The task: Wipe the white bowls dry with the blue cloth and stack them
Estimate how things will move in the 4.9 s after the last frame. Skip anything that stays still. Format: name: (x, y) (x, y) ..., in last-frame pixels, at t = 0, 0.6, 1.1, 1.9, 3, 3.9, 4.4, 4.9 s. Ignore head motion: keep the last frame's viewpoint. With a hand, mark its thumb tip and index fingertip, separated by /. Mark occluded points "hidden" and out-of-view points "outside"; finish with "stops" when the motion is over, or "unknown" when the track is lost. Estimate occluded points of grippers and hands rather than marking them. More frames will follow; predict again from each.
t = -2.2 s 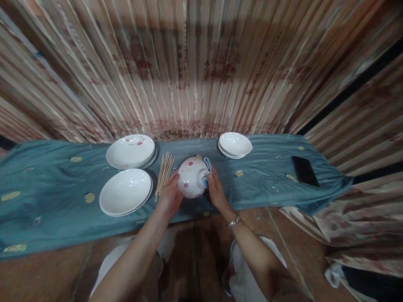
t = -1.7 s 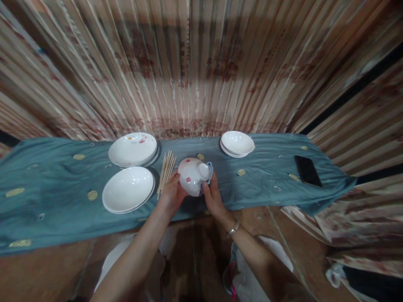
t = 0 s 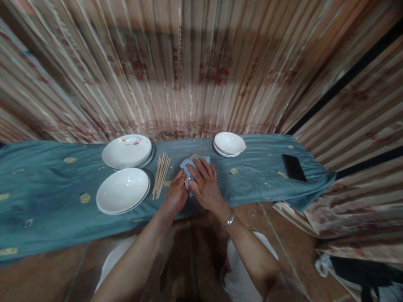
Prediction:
white bowl with red rim and red marks: (192, 172) (198, 178) (197, 175) (189, 174) (186, 171) (193, 166) (195, 167) (196, 170)
blue cloth: (194, 166) (202, 165) (210, 168) hidden (196, 187) (192, 176) (193, 168) (203, 161)
left hand: (189, 173)/(190, 167) (195, 175)/(196, 167) (190, 172)/(192, 166) (177, 171)/(178, 164) (175, 169)/(175, 165) (176, 164)/(189, 163) (180, 164)/(191, 166) unknown
right hand: (190, 181)/(187, 166) (208, 160)/(199, 154) (216, 158)/(204, 158) unknown

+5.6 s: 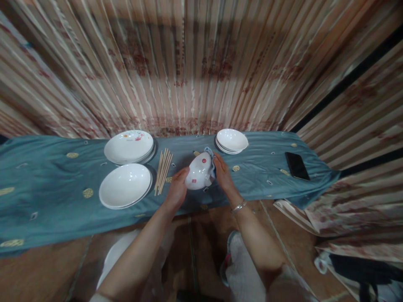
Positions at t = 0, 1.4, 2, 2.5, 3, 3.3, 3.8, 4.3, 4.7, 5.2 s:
white bowl with red rim and red marks: (198, 171) (189, 168) (187, 168) (188, 165) (193, 164) (193, 163) (193, 167) stops
blue cloth: (211, 164) (206, 176) (199, 188) (193, 187) (193, 177) (194, 174) (199, 169) (207, 167) (208, 174) (201, 186)
left hand: (191, 168)/(193, 169) (174, 164)/(182, 158) (174, 163)/(181, 158) (176, 162)/(183, 157) (181, 164)/(189, 160) (184, 163)/(189, 164) (188, 165)/(191, 166) unknown
right hand: (215, 158)/(209, 152) (208, 173)/(204, 164) (200, 190)/(200, 175) (197, 197)/(191, 183) (194, 193)/(187, 180) (195, 190)/(189, 175) (198, 176)/(195, 163) (210, 166)/(207, 157) (212, 168)/(207, 164) (201, 182)/(203, 172)

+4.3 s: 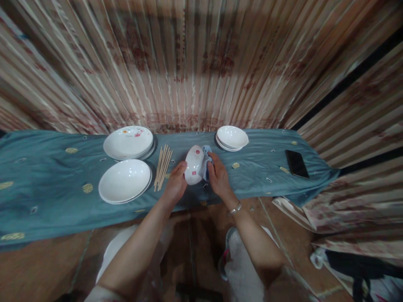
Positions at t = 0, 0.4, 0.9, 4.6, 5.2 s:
blue cloth: (207, 164) (208, 170) (201, 183) (201, 178) (195, 187)
right hand: (210, 163)/(206, 154) (212, 165)/(207, 160) (200, 178)/(203, 168) (201, 173)/(197, 166) (197, 188)/(194, 175)

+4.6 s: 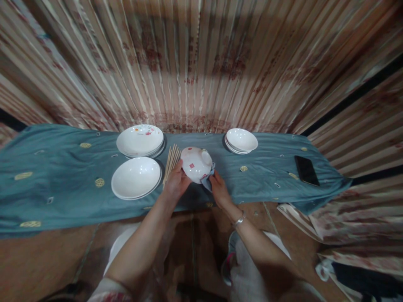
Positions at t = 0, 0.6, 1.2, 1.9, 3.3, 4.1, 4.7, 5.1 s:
white bowl with red rim and red marks: (196, 164) (195, 163) (197, 160) (200, 158) (197, 164) stops
blue cloth: (208, 179) (203, 187) (195, 177) (195, 162) (210, 164) (211, 171) (211, 168) (213, 167)
left hand: (183, 158)/(188, 152) (183, 158)/(190, 153) (185, 159)/(193, 156) (185, 159)/(196, 156) (190, 159)/(193, 158) stops
right hand: (209, 174)/(206, 167) (205, 188)/(203, 175) (199, 190)/(191, 178) (196, 172)/(189, 160) (215, 176)/(206, 162) (217, 178)/(208, 172) (216, 179)/(207, 165) (218, 179)/(209, 166)

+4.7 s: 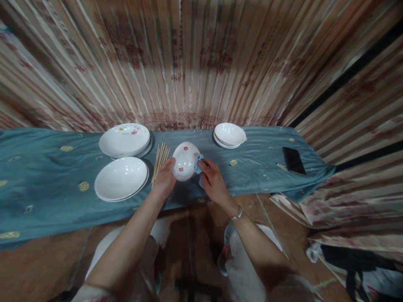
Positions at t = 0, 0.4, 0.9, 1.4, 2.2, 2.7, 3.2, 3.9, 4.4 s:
blue cloth: (199, 164) (201, 164) (200, 171) (200, 164) (200, 170) (204, 167) (201, 173) (197, 163) (206, 167)
right hand: (204, 175)/(195, 162) (206, 175)/(197, 162) (205, 177)/(195, 169) (205, 175)/(196, 163) (204, 176)/(195, 165) (206, 173)/(201, 162) (205, 179)/(198, 171) (204, 175)/(195, 162) (210, 169)/(204, 156)

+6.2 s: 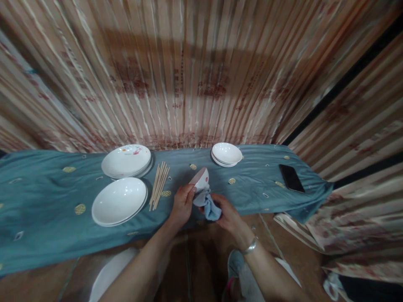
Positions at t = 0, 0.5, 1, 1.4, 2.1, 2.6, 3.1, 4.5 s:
white bowl with red rim and red marks: (200, 181) (196, 183) (199, 185) (200, 184) (226, 154) (230, 150) (228, 150) (226, 153)
blue cloth: (208, 205) (212, 202) (213, 212) (217, 208) (234, 182) (236, 172) hidden (171, 205)
left hand: (197, 188)/(200, 192) (198, 194)/(204, 195) (205, 201)/(210, 199) (209, 200)/(214, 198) (217, 176)/(209, 158) (222, 166)/(220, 150) (220, 166)/(217, 153) (147, 179)/(140, 164)
right hand: (206, 196)/(206, 201) (211, 189)/(209, 196) (209, 190)/(212, 199) (212, 192)/(214, 200) (235, 165)/(233, 172) (238, 157)/(236, 166) unknown

